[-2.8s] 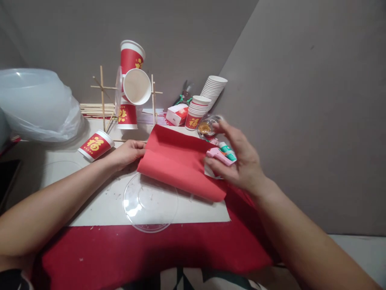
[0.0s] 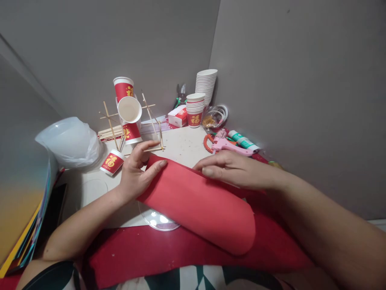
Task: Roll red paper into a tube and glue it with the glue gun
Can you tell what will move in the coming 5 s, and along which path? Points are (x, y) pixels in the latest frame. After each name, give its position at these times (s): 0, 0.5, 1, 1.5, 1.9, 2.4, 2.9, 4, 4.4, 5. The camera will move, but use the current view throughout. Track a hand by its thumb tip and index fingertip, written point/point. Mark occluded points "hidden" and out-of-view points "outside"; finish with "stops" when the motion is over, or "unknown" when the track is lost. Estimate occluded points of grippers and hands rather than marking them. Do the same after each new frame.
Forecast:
red paper sheet: (196, 205) (193, 199) (189, 190) (192, 192) (199, 217) (196, 178) (199, 180) (190, 178) (182, 166) (181, 166)
left hand: (164, 162)/(158, 144) (162, 162)/(155, 143) (162, 151)/(155, 137) (170, 162)/(168, 138) (188, 189)/(168, 194) (170, 166)/(163, 172) (170, 164)/(162, 174) (174, 160)/(173, 158) (165, 153)/(165, 150) (163, 155)/(164, 152)
right hand: (195, 175)/(206, 185) (202, 190)/(208, 194) (203, 173)/(218, 181) (201, 179)/(218, 186) (201, 188)/(211, 195) (211, 163)/(208, 160) (210, 153)/(218, 165) (214, 133)/(211, 136) (208, 137)/(194, 137) (209, 137)/(197, 147)

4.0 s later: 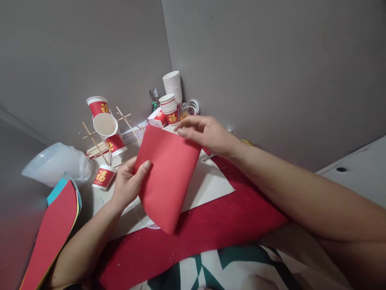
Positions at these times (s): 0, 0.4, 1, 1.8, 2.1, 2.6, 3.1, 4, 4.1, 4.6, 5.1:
red paper sheet: (168, 176) (160, 167) (160, 167) (157, 165) (158, 162) (183, 218) (166, 195) (160, 143) (159, 145) (141, 142) (172, 160)
left hand: (151, 163)/(153, 161) (142, 159)/(145, 156) (142, 161)/(144, 158) (139, 159)/(142, 157) (140, 158)/(142, 158) (151, 166)/(151, 168) (140, 153)/(138, 164) (143, 165)/(139, 163) (146, 172)/(142, 168) (142, 158)/(145, 164) (141, 166)/(145, 158)
right hand: (174, 133)/(177, 135) (169, 138)/(164, 139) (173, 136)/(170, 146) (173, 138)/(174, 152) (171, 139)/(180, 153) (161, 177)/(172, 188) (165, 173)/(182, 179) (182, 131)/(199, 144) (181, 131)/(196, 143) (170, 145)/(178, 153) (180, 112)/(173, 144)

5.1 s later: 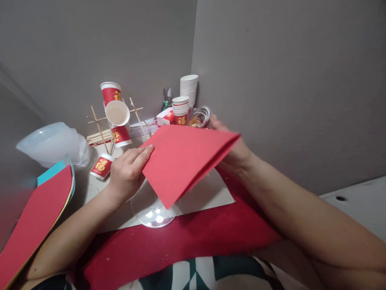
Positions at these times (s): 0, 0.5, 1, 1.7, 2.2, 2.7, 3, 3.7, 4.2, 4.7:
red paper sheet: (184, 160) (191, 167) (170, 218) (163, 220) (159, 222) (161, 222) (163, 222) (160, 217) stops
pink glue gun: (215, 143) (215, 143) (215, 143) (207, 142) (209, 167) (215, 170) stops
large scissors with orange and green handles: (199, 141) (199, 141) (199, 141) (199, 141) (199, 141) (195, 142) (193, 142) (198, 140) (203, 131) (208, 130)
left hand: (149, 161)/(155, 153) (147, 164)/(159, 151) (164, 162)/(160, 170) (160, 166)/(156, 174) (161, 168)/(156, 176) (160, 169)/(155, 177) (160, 169)/(156, 177) (159, 165)/(155, 173) stops
right hand: (205, 113)/(188, 144) (199, 156)/(197, 156) (178, 202)/(181, 210) (216, 146)/(219, 149) (218, 169)/(217, 166) (205, 146)/(206, 146) (202, 148)/(206, 147) (202, 146)/(208, 145) (205, 137)/(209, 137) (211, 138)/(213, 136)

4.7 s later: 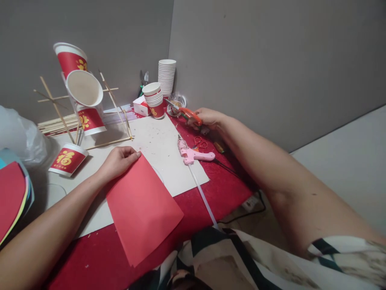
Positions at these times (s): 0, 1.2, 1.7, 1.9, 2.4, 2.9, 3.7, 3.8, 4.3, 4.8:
red paper sheet: (143, 208) (147, 183) (157, 196) (158, 204) (154, 211) (150, 205) (170, 168) (168, 177) (138, 243) (118, 213)
large scissors with orange and green handles: (188, 115) (253, 151) (183, 142) (168, 140) (164, 156) (205, 185) (226, 142) (231, 141) (211, 227) outside
left hand: (143, 154)/(137, 163) (129, 137)/(124, 142) (137, 140)/(129, 144) (142, 145)/(135, 151) (142, 149)/(134, 154) (137, 144)/(134, 151) (244, 281)/(225, 249) outside/(224, 275) (147, 239)/(158, 236) (122, 223)/(143, 200)
right hand: (188, 125)/(190, 124) (257, 160)/(235, 172) unknown

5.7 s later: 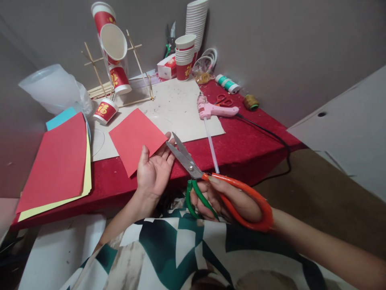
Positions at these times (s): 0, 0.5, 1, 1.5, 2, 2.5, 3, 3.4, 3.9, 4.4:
red paper sheet: (137, 139) (139, 140) (142, 138) (147, 136) (109, 94) (158, 153) (155, 158) (160, 163) (157, 164) (153, 165)
large scissors with orange and green handles: (203, 177) (207, 171) (198, 171) (203, 171) (197, 183) (292, 134) (217, 108) (166, 105) (184, 95) (197, 71)
left hand: (145, 142)/(162, 131) (146, 143)/(161, 131) (151, 143)/(167, 133) (151, 147)/(150, 141) (121, 130)/(129, 119) (127, 179)/(145, 163) (133, 183)/(140, 172) (155, 169)/(153, 145) (143, 159)/(140, 144) (141, 127)/(136, 129)
right hand: (203, 175)/(202, 205) (209, 167)/(207, 203) (203, 164)/(195, 199) (205, 164)/(198, 193) (211, 176)/(193, 215) (289, 150)/(247, 160) (195, 132)/(198, 133) (156, 118)/(160, 122) (170, 114)/(173, 116) (177, 96)/(183, 96)

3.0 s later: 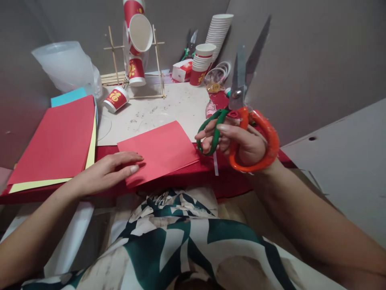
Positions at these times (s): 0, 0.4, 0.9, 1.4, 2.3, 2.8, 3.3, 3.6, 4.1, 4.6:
red paper sheet: (160, 151) (162, 157) (159, 158) (155, 158) (159, 157) (164, 148) (173, 128) (170, 126) stops
large scissors with orange and green handles: (238, 110) (183, 101) (201, 96) (218, 76) (218, 79) (202, 89) (212, 67) (213, 60) (220, 58) (218, 63)
clear plastic disc: (158, 117) (158, 117) (158, 117) (157, 110) (171, 82) stops
left hand: (140, 170)/(145, 161) (159, 161)/(160, 138) (148, 150)/(147, 136) (149, 119)/(144, 121) (169, 113)/(165, 120) (187, 114)/(174, 116) (193, 91)/(184, 98) (190, 87)/(183, 95) (188, 83)/(178, 91) (185, 81)/(177, 92)
right hand: (213, 128)/(212, 132) (170, 112)/(173, 117) (183, 111)/(186, 114) (195, 95)/(199, 96) (197, 96)/(200, 100) (190, 105)/(193, 105) (190, 91)/(196, 88) (189, 84)/(193, 87) (199, 70)/(199, 86) (192, 85)/(196, 84)

